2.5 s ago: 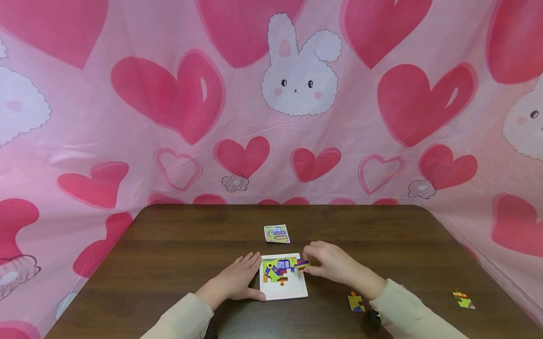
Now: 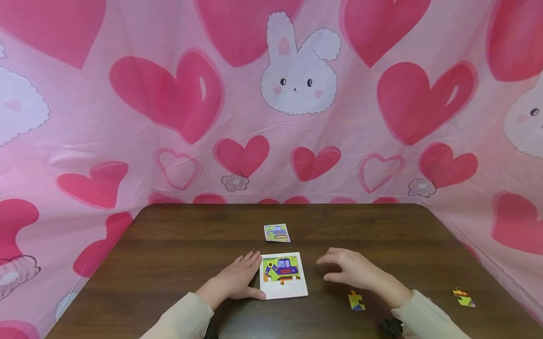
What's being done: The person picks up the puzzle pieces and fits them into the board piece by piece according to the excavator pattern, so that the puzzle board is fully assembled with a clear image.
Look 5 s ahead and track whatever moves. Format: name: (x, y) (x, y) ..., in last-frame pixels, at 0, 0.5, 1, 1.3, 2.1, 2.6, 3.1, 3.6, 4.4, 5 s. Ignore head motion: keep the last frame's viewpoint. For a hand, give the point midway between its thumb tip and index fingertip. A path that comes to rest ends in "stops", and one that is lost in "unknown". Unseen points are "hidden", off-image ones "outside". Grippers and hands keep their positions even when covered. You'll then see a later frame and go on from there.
green puzzle piece with blue corner: (356, 301) (356, 301) (356, 301) (355, 300) (302, 282) (275, 286) (271, 288) stops
right hand: (321, 275) (349, 296) (361, 310) (360, 308) (307, 289) (283, 291) (278, 295) (275, 292) (271, 293) (301, 276)

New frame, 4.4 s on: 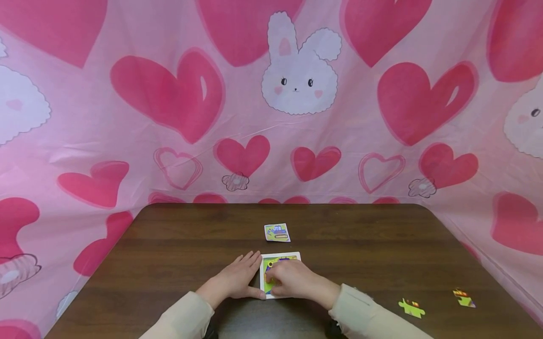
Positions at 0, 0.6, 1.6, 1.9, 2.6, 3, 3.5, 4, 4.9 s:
lime green puzzle piece with orange edge: (412, 308) (412, 308) (412, 308) (412, 308) (412, 306) (401, 297) (361, 277) (317, 275) (283, 286)
right hand: (271, 292) (301, 276) (392, 289) (410, 304) (420, 314) (408, 303) (367, 283) (323, 280) (286, 295)

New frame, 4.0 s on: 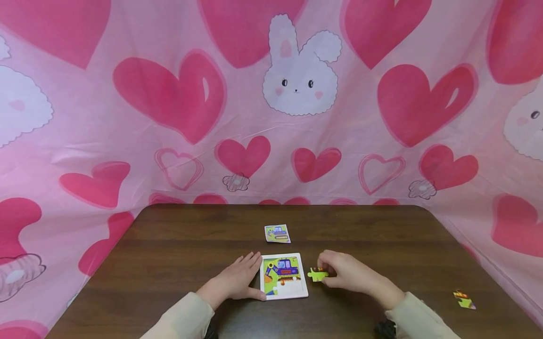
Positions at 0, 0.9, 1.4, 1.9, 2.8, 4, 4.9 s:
lime green puzzle piece with orange edge: (317, 275) (283, 287) stops
right hand: (323, 280) (286, 295) (284, 296) (286, 296) (331, 264) unknown

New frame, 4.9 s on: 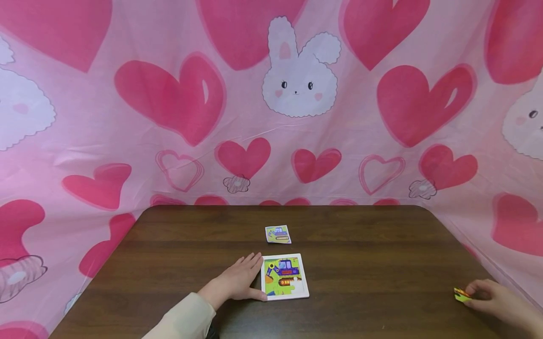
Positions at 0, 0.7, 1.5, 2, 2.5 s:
green and orange corner puzzle piece: (462, 296) (400, 260) (328, 252) (301, 280) (297, 285)
right hand: (470, 304) (405, 267) (333, 260) (304, 287) (298, 294)

